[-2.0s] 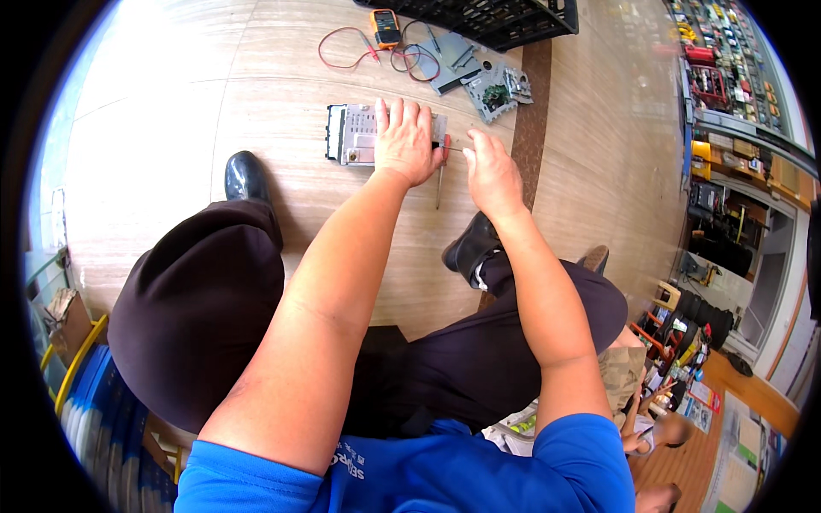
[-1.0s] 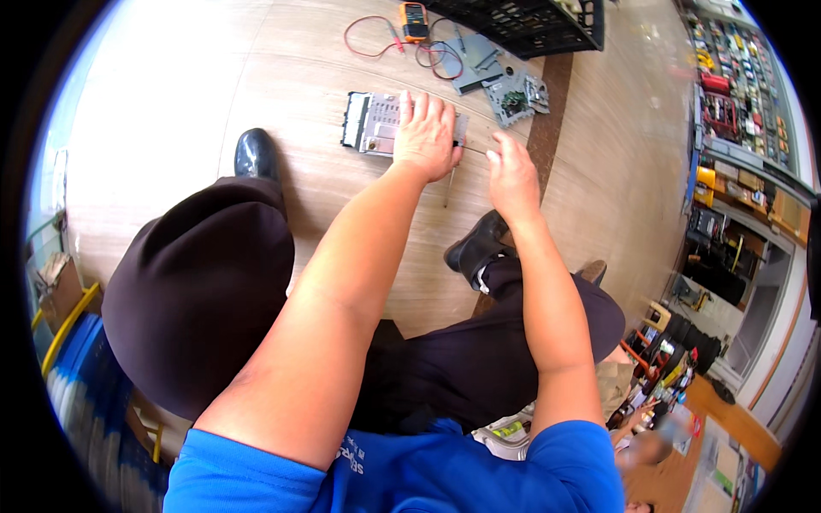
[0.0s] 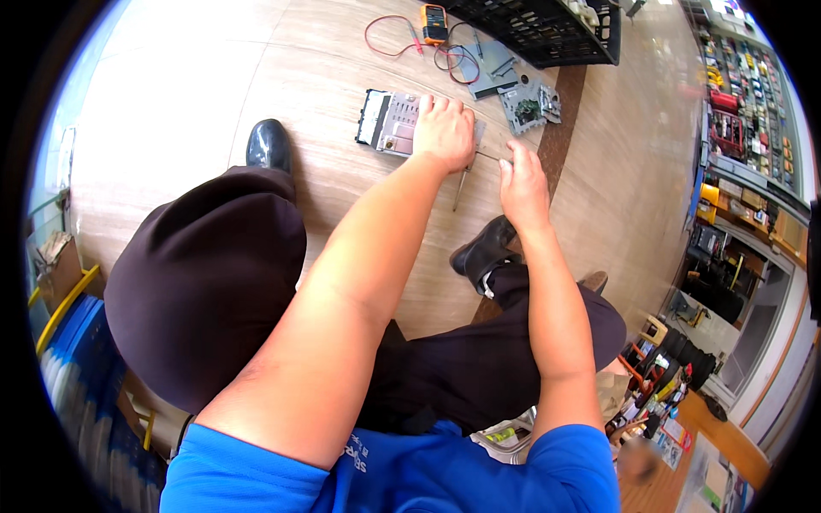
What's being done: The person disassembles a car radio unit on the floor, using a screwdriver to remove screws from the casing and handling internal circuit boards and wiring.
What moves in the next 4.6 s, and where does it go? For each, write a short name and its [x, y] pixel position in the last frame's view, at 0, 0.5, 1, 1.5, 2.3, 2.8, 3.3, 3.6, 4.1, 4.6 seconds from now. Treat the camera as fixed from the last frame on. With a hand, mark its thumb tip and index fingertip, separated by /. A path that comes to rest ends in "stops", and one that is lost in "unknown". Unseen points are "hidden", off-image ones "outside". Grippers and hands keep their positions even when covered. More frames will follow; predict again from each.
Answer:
left hand: [470, 135]/[465, 113] [451, 120]/[456, 111] [455, 122]/[456, 115] stops

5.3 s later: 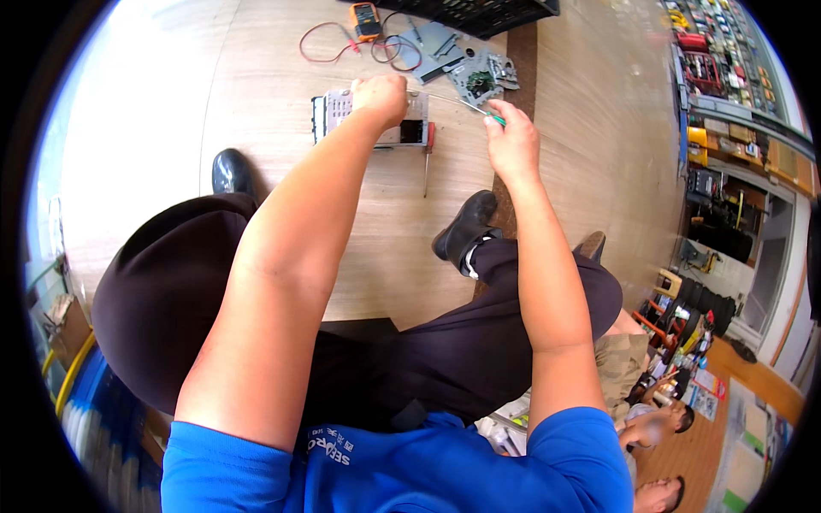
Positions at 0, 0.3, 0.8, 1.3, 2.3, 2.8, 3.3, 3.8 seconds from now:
green-handled screwdriver: [490, 115] [513, 119] [464, 131] [479, 154] [462, 119] [488, 109] [362, 132] hidden
left hand: [398, 101]/[400, 96] [404, 90]/[403, 74] [311, 121]/[313, 83] [373, 118]/[390, 65] [337, 138]/[355, 81] [329, 97]/[329, 46] [390, 55]/[365, 37] [395, 40]/[374, 29]
right hand: [488, 114]/[493, 101] [503, 124]/[506, 125] [458, 136]/[456, 145] [459, 151]/[458, 154] [455, 126]/[458, 126] [472, 103]/[474, 104] [353, 132]/[354, 126] [315, 132]/[311, 100]

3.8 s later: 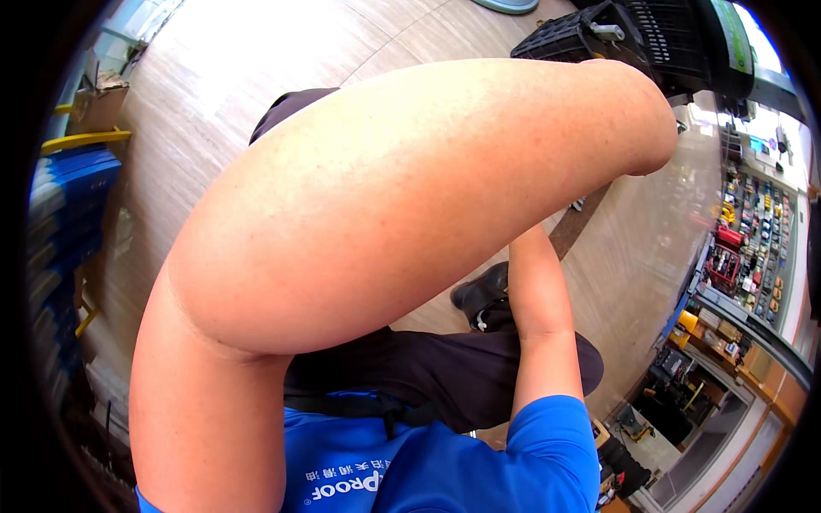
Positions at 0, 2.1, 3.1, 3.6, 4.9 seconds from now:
green-handled screwdriver: hidden hidden [555, 150] [653, 335] [591, 328]
left hand: [615, 163]/[603, 145] [566, 147]/[581, 116] [584, 127]/[596, 95] outside [259, 92]/[261, 92]
right hand: [463, 148]/[472, 123] [512, 174]/[507, 166] [556, 159]/[554, 149] [659, 334]/[662, 325] [599, 333]/[599, 323]

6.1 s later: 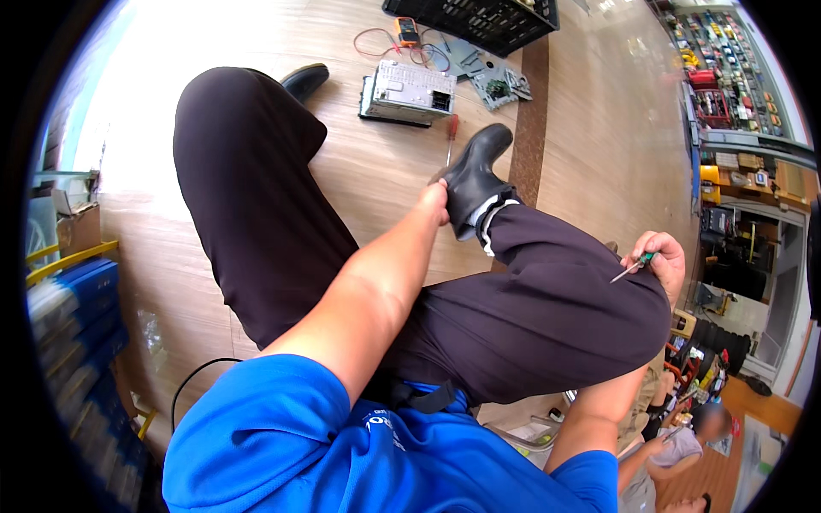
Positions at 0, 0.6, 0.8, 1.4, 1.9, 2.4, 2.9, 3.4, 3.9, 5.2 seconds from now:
green-handled screwdriver: [638, 264] [611, 228] [610, 226] [606, 221] [510, 91] [417, 79] [396, 83] [397, 81] [389, 83] hidden
left hand: [442, 175]/[454, 184] [437, 199]/[436, 192] [442, 215]/[436, 216] [456, 169]/[454, 165] outside [393, 22]/[388, 5] [425, 24]/[406, 22] [423, 22]/[405, 19] [415, 22]/[394, 20] [418, 53]/[412, 44]
right hand: [654, 255]/[647, 246] [619, 225]/[614, 217] [619, 225]/[614, 219] [616, 216]/[611, 213] [527, 86]/[525, 84] [420, 83]/[420, 76] [400, 86]/[398, 79] [400, 85]/[399, 80] [392, 87]/[394, 83] [386, 97]/[384, 89]

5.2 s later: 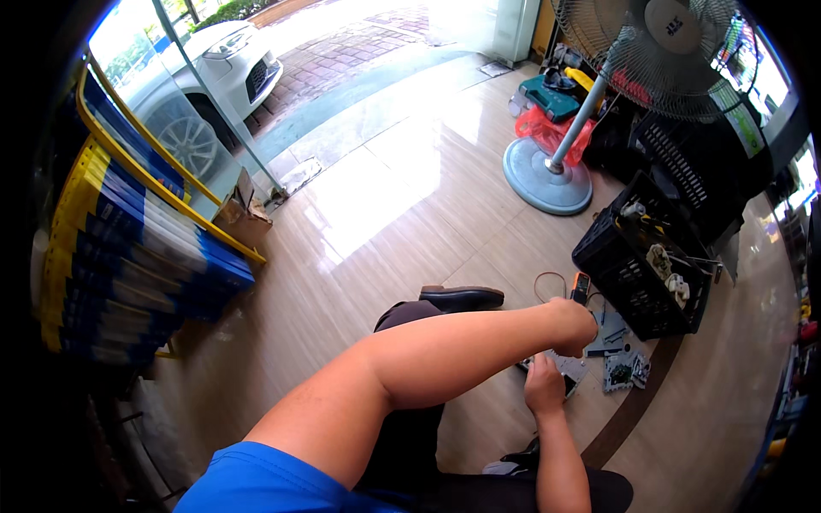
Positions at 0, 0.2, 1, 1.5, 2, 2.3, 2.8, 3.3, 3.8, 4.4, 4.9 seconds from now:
left hand: [572, 357]/[574, 342] [574, 354]/[575, 341] [565, 345]/[581, 318] [560, 343]/[577, 316] [562, 348]/[579, 322] [563, 355]/[581, 329] [585, 340]/[588, 322] [577, 346]/[583, 327] [570, 347]/[577, 324] [566, 352]/[570, 335] [568, 355]/[568, 341]
right hand: [533, 365]/[536, 355] [538, 364]/[538, 352] [517, 354]/[519, 340] [512, 340]/[516, 340] [515, 342]/[520, 339] [516, 352]/[517, 348] [540, 359]/[540, 345] [540, 360]/[541, 344] [533, 357]/[538, 344] stops

